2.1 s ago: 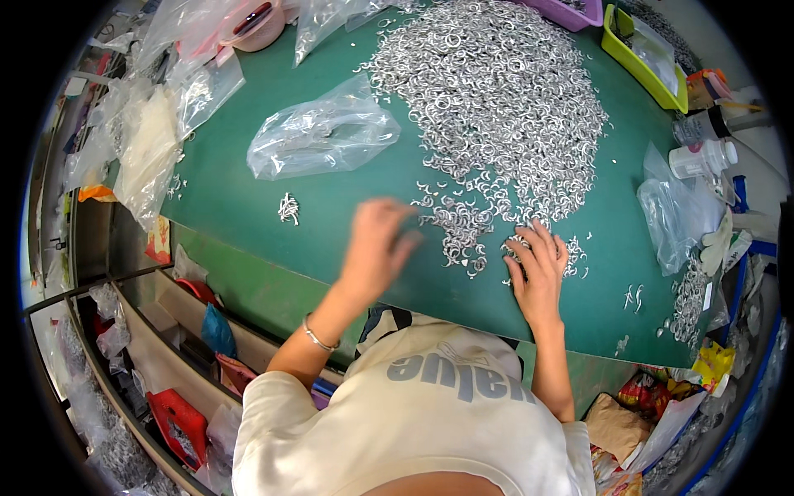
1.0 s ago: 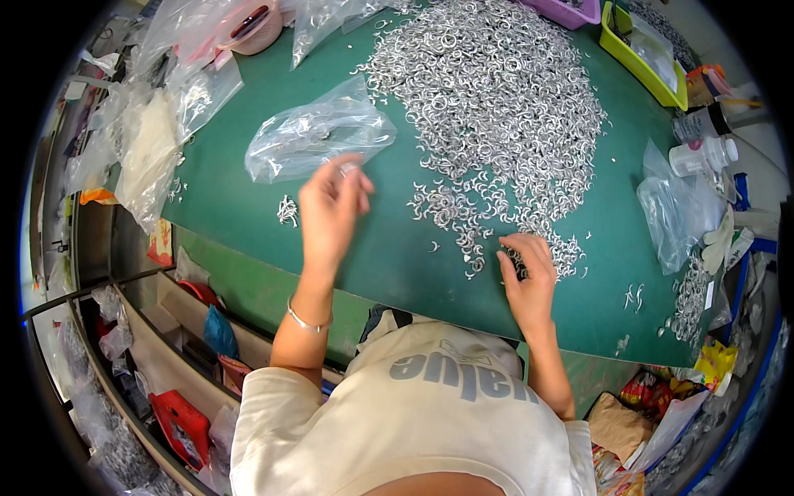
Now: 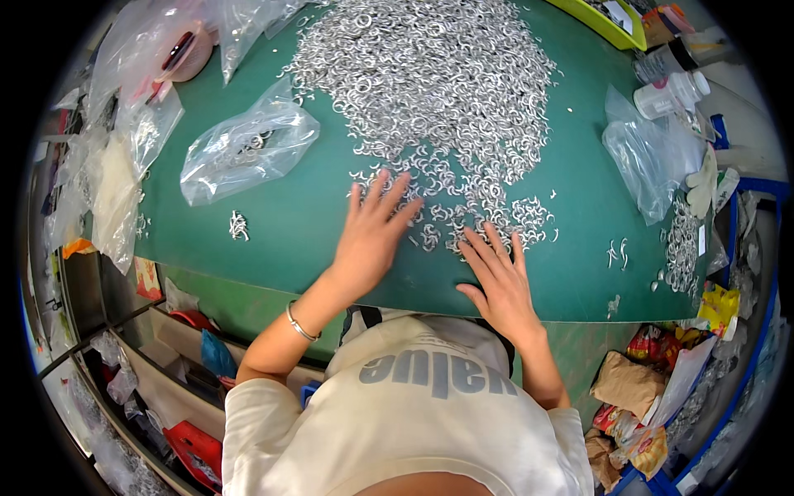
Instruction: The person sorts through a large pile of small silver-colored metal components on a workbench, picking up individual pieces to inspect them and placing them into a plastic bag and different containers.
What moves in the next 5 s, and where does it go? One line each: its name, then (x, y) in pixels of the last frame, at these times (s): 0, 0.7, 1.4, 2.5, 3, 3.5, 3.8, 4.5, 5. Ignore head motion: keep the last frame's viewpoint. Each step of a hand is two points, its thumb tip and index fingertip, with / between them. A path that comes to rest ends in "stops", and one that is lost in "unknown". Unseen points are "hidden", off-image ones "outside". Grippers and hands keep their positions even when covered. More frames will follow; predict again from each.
left hand: (397, 227)/(417, 199) (456, 266)/(481, 247) (491, 230)/(496, 216) (457, 269)/(483, 250) (457, 247)/(472, 229) (480, 237)/(489, 222) (480, 226)/(490, 216) (467, 216)/(481, 209) (478, 235)/(492, 218)
right hand: (462, 285)/(465, 245) (501, 208)/(507, 183) (510, 215)/(509, 200) (509, 241)/(520, 218) (519, 229)/(524, 213) (528, 214)/(534, 203) (527, 204)/(533, 205) (525, 206)/(531, 200) (559, 217)/(548, 209)

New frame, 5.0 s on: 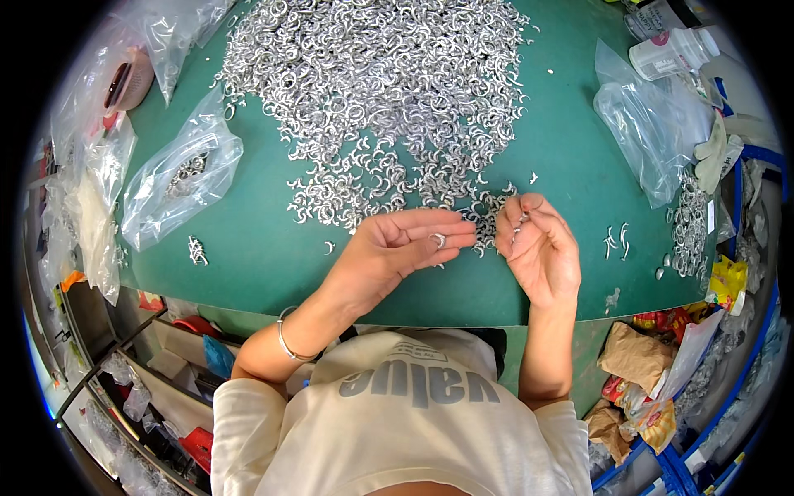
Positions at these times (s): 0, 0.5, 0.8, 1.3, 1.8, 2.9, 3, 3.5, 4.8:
handful of curved silver metal pieces: (438, 241) hidden hidden hidden hidden (480, 219) (476, 226) (493, 268) (483, 282)
left hand: (438, 240)/(458, 216) (430, 238)/(448, 219) (435, 243)/(454, 226) (508, 188)/(507, 177) (494, 166)/(499, 169) (484, 203)/(502, 195) (481, 209)/(500, 204) (500, 233)/(522, 250) (498, 262)/(518, 258)
right hand: (542, 209)/(527, 200) (553, 195)/(564, 175) (516, 192)/(520, 168) (560, 204)/(566, 191) (524, 215)/(538, 181) (540, 217)/(549, 194) (542, 216)/(548, 193) (511, 267)/(511, 244) (527, 221)/(537, 193)

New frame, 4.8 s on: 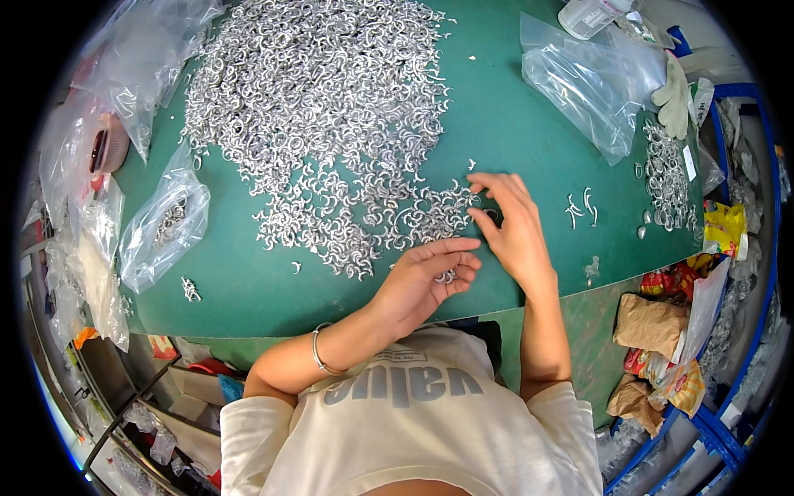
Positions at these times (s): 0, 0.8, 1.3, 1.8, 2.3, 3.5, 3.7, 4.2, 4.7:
handful of curved silver metal pieces: (444, 275) (440, 276) (438, 283) (439, 286) (436, 294) (415, 224) (413, 219) (406, 208) (400, 197)
left hand: (454, 254)/(476, 246) (447, 247)/(469, 243) (448, 249)/(468, 249) (448, 262)/(467, 253) (450, 259)/(470, 264) (431, 216)/(431, 204) (436, 197)/(435, 185) (446, 195)/(446, 188) (429, 209)/(433, 198)
right hand: (477, 208)/(478, 178) (475, 219)/(477, 195) (467, 215)/(474, 186) (478, 225)/(475, 202) (471, 217)/(476, 186) (489, 192)/(485, 180) (509, 192)/(495, 180) (467, 238)/(473, 204) (473, 219)/(480, 190)

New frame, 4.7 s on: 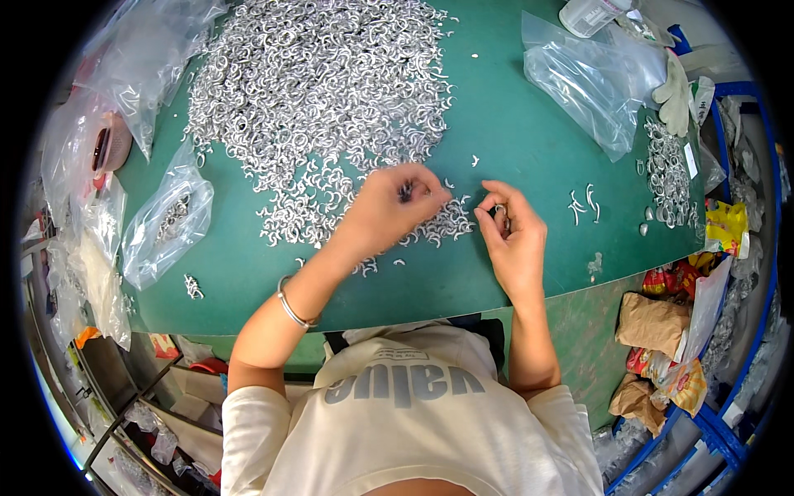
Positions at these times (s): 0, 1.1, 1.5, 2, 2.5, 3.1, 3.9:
handful of curved silver metal pieces: (406, 192) (393, 202) (398, 220) (404, 243) (410, 266) (408, 268) (388, 272)
left hand: (434, 205)/(439, 193) (422, 201)/(433, 196) (435, 209)/(442, 196) (423, 200)/(435, 201) (415, 237)/(441, 242) (401, 241)/(431, 227) (359, 232)/(411, 216)
right hand: (478, 215)/(485, 187) (477, 214)/(479, 192) (468, 214)/(472, 195) (497, 203)/(484, 185) (462, 213)/(461, 187) (447, 220)/(446, 191) (445, 264)/(449, 251)

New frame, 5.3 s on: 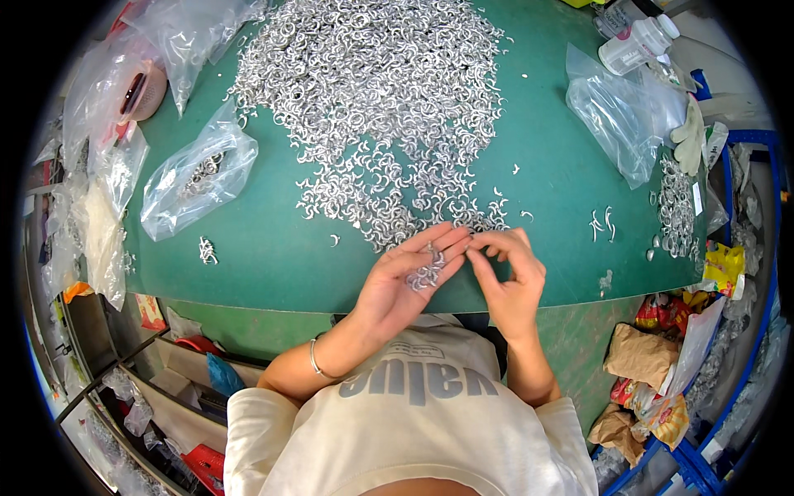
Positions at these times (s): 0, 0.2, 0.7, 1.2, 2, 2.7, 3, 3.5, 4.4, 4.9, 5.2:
handful of curved silver metal pieces: (424, 270) (416, 279) (416, 280) (412, 280) (407, 267) (403, 280) (402, 273) (418, 270) (434, 266) stops
left hand: (428, 254)/(450, 226) (422, 251)/(443, 238) (423, 249)/(449, 242) (420, 251)/(443, 255) (431, 257)/(443, 257) (411, 246)/(436, 253) (402, 236)/(434, 235) (399, 228)/(449, 226) (387, 210)/(468, 213) (384, 213)/(467, 222) (387, 214)/(467, 224)
right hand: (473, 251)/(480, 237) (482, 236)/(486, 223) (456, 212)/(453, 195) (466, 207)/(461, 194) (446, 244)/(450, 232) (614, 229)/(618, 226) (644, 223)/(652, 205) (638, 222)/(651, 203) (543, 234)/(550, 212) (464, 261)/(462, 237) (461, 255)/(460, 237)

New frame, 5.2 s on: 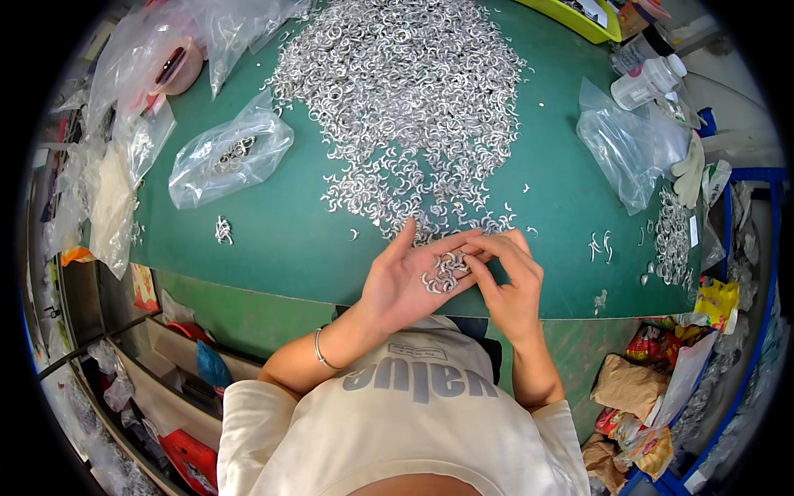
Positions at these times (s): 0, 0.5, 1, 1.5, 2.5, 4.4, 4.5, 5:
clear plastic bag: (624, 145) (624, 145) (624, 145) (624, 145) (624, 145) (606, 164) stops
handful of curved silver metal pieces: (444, 272) (422, 269) (444, 259) (452, 259) (482, 248) hidden hidden hidden
left hand: (407, 214)/(477, 232) (405, 232)/(446, 231) (427, 236)/(461, 214) (414, 245)/(435, 177) (446, 234)/(459, 211) (572, 169)/(602, 133) (524, 202)/(553, 167) (426, 265)/(446, 247)
right hand: (470, 258)/(471, 241) (495, 235)/(501, 219) (492, 235)/(461, 215) (479, 227)/(454, 214) (503, 218)/(494, 217) (559, 230)/(561, 212) (536, 250)/(542, 231) (527, 241)/(531, 227)

